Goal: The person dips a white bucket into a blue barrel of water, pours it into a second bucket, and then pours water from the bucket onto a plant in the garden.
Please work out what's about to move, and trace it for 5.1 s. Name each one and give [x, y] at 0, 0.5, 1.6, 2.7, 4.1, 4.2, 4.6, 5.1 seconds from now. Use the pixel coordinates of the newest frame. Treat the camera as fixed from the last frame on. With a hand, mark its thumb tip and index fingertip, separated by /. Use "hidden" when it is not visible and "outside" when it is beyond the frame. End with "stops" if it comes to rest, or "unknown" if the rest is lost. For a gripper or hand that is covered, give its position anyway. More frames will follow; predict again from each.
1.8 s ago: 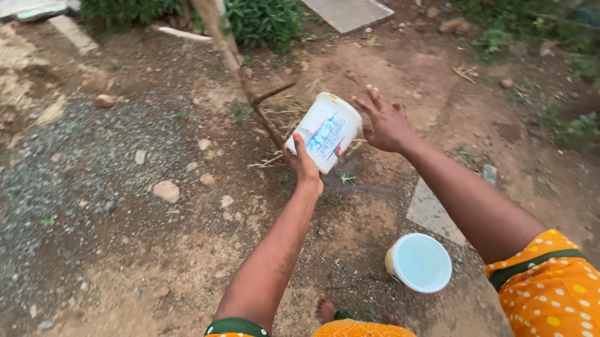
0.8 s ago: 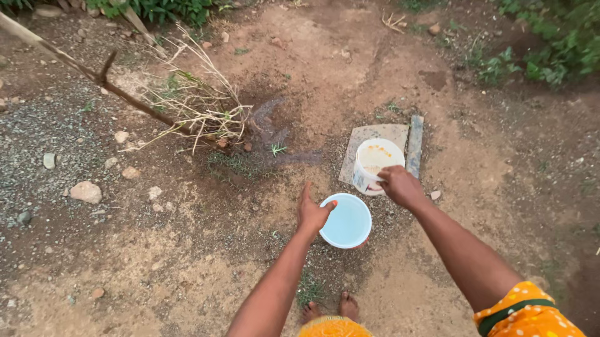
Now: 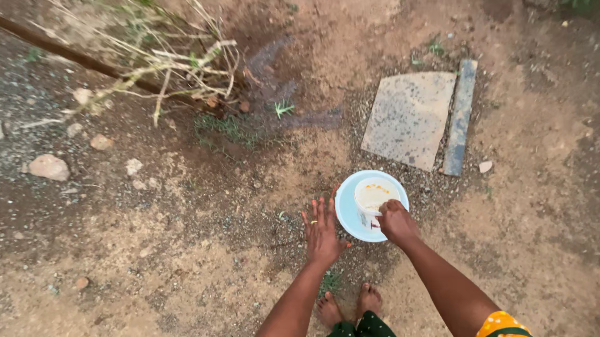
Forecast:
small white bucket with blue and red print: [376, 200] [371, 209] [369, 210] [376, 210] [216, 168] [157, 174] outside outside
left hand: [349, 245]/[328, 200] [350, 241]/[332, 202] [358, 231]/[342, 192] [356, 237]/[335, 197] [182, 178]/[157, 166] [143, 179]/[132, 172] outside/[40, 129] outside
right hand: [378, 217]/[382, 211] [369, 217]/[380, 209] [369, 213]/[380, 205] [385, 223]/[379, 219] [232, 167]/[228, 140] [168, 164]/[162, 133] outside outside

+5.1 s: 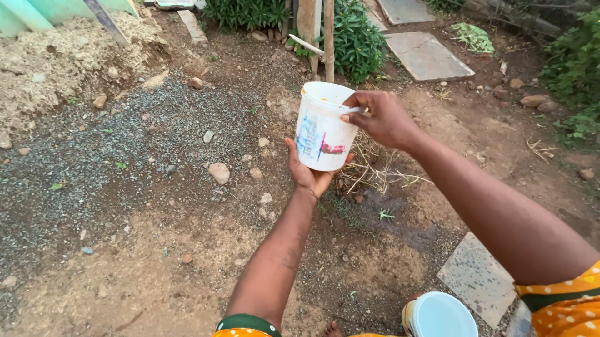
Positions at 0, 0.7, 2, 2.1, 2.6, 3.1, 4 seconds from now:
small white bucket with blue and red print: [327, 126] [335, 74] [367, 49] [364, 49] [354, 48] [360, 48] [392, 52]
left hand: [283, 140]/[318, 124] [289, 83]/[310, 72] [328, 53]/[342, 49] [326, 55]/[338, 52] [317, 54]/[329, 51] [325, 51]/[334, 51] [353, 52]/[367, 51]
right hand: [345, 118]/[344, 114] [371, 70]/[370, 50] [369, 60]/[365, 59] [365, 63]/[363, 60] [351, 67]/[345, 64] [359, 55]/[350, 56] [388, 62]/[379, 60]

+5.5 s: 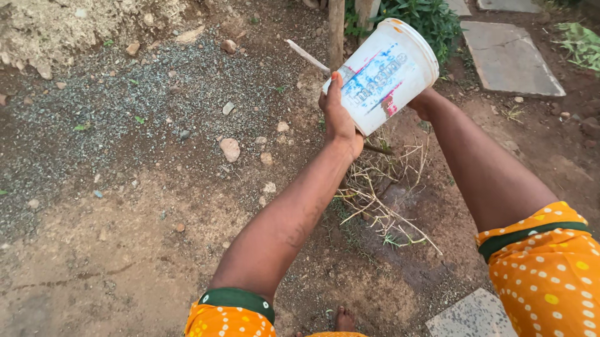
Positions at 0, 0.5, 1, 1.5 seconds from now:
small white bucket with blue and red print: [382, 77] [369, 78] [358, 83] [347, 92]
left hand: [334, 75]/[347, 74] [320, 77]/[338, 76] [309, 84]/[330, 79] [297, 81]/[320, 80]
right hand: [384, 89]/[378, 82] [372, 85]/[363, 78] [371, 92]/[363, 81] [376, 102]/[372, 93]

